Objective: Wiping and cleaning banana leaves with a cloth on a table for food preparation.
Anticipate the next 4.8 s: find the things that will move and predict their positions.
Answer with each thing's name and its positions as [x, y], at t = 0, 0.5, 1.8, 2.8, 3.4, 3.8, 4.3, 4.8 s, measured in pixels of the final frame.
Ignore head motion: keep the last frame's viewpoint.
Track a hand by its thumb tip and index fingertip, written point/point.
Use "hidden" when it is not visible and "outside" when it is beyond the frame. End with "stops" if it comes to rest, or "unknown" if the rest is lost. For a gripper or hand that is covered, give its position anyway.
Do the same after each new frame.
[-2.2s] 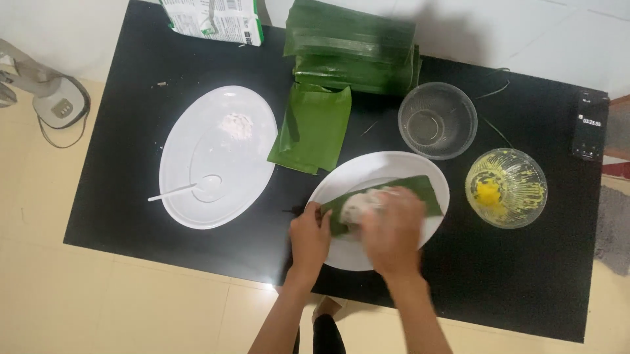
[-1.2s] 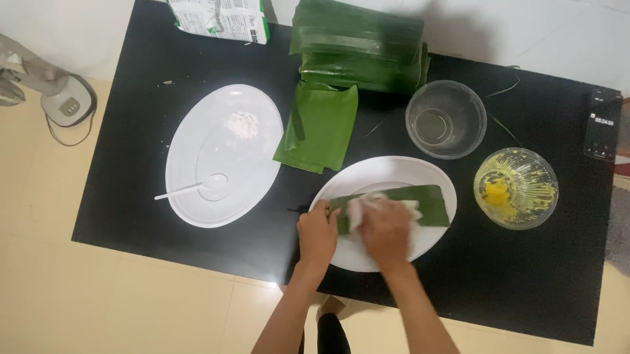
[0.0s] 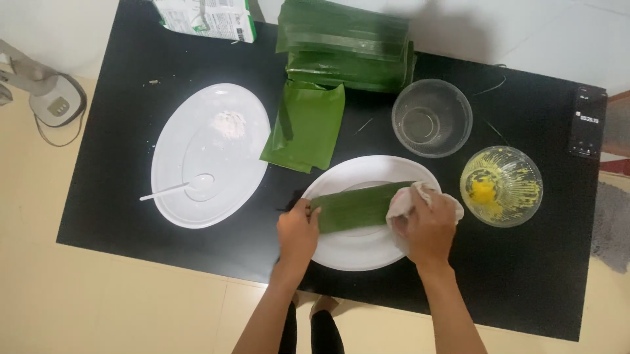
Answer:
banana leaf strip: [364, 206] [358, 235] [320, 213] stops
white and pink cloth: [418, 203] [473, 260] [388, 205] [381, 200] [376, 199] [399, 197] [388, 198] [396, 199]
left hand: [317, 209]/[312, 208] [318, 194]/[320, 188] [334, 237]/[349, 213] [337, 236]/[352, 209] [335, 238]/[351, 210] [334, 240]/[351, 211] [332, 241]/[349, 212] [329, 237]/[346, 213]
right hand: [410, 210]/[412, 190] [510, 258]/[513, 223] [376, 211]/[372, 199] [363, 205]/[361, 195] [357, 202]/[351, 193] [388, 199]/[383, 185] [374, 205]/[369, 191] [388, 207]/[381, 189]

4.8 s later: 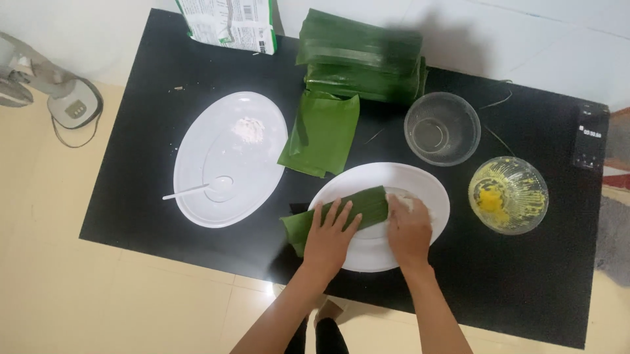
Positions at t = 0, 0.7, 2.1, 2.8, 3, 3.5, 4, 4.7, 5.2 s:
banana leaf strip: [335, 216] [340, 213] [348, 203] [352, 191] [356, 197] [354, 196] [351, 183] [350, 193] [367, 208]
white and pink cloth: [407, 206] [408, 233] [371, 195] [412, 206] [358, 190] [419, 194] [450, 222] [431, 237] [444, 231]
left hand: [342, 240]/[359, 217] [333, 208]/[323, 194] [339, 208]/[341, 201] [330, 195]/[332, 196] [334, 199]/[331, 197] [329, 207]/[320, 212] [321, 198]/[317, 216] [312, 198]/[315, 197] [325, 199]/[319, 209]
right hand: [399, 213]/[392, 196] [418, 219]/[419, 201] [350, 204]/[344, 191] [399, 211]/[392, 191] [347, 206]/[339, 192] [406, 206]/[401, 192] [466, 224]/[465, 215] [443, 235]/[442, 223] [448, 228]/[450, 218]

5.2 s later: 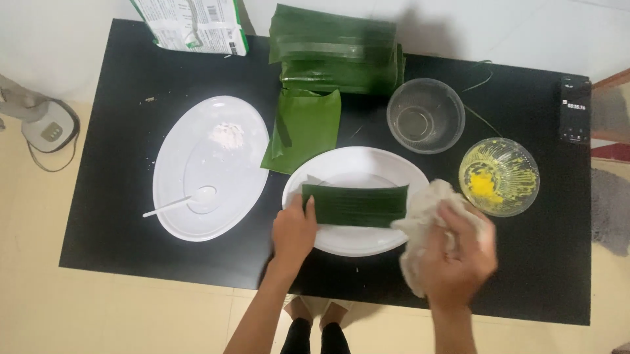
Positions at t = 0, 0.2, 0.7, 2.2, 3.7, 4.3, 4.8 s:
banana leaf strip: [355, 206] [377, 194] [353, 196] [342, 203] [345, 205] [363, 200] [341, 209]
white and pink cloth: [433, 222] [341, 195] [387, 188] [408, 194] [367, 198] [348, 205] [395, 195]
left hand: [311, 201]/[306, 212] [316, 196]/[321, 210] [311, 199]/[310, 207] [286, 206]/[287, 208] [318, 223]/[327, 214] [318, 224]/[323, 218] [299, 225]/[309, 218]
right hand: [437, 219]/[438, 208] [336, 206]/[328, 189] [367, 200]/[362, 186] [382, 212]/[380, 187] [347, 211]/[340, 191] [338, 225]/[328, 201] [377, 217]/[374, 190]

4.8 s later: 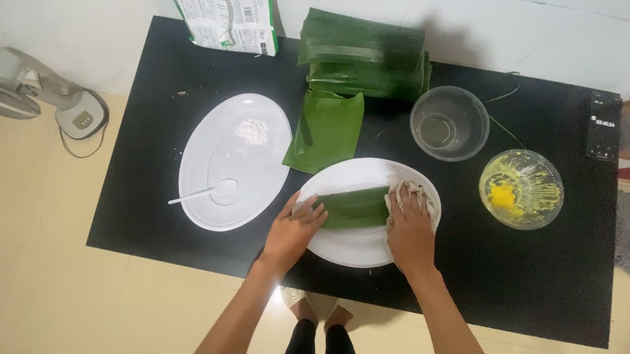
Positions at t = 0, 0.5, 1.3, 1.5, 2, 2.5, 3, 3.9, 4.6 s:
banana leaf strip: [358, 208] [329, 207] [392, 203] [367, 208] [327, 199] [320, 260] [368, 231] [353, 212] [384, 207]
white and pink cloth: [412, 199] [450, 214] [356, 201] [393, 199] [413, 198] [392, 216] [403, 236] [424, 200] [355, 211]
left hand: [316, 222]/[326, 215] [288, 230]/[294, 228] [328, 209]/[325, 210] [328, 207]/[324, 209] [274, 198]/[276, 197] [308, 204]/[333, 200] [369, 226]/[357, 190] [315, 216]/[317, 214] [323, 212]/[321, 207]
right hand: [393, 220]/[392, 192] [476, 221]/[464, 199] [348, 214]/[337, 193] [389, 212]/[380, 192] [403, 215]/[402, 189] [409, 206]/[405, 193] [400, 219]/[405, 200] [440, 228]/[433, 206] [333, 233]/[324, 199]

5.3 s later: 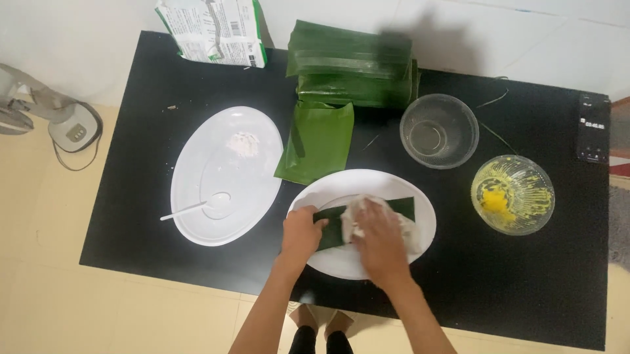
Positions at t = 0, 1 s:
banana leaf strip: [345, 223] [323, 229]
white and pink cloth: [376, 220] [415, 226]
left hand: [324, 221]/[317, 217] [275, 258]/[278, 244]
right hand: [355, 234]/[354, 207] [382, 231]/[368, 219]

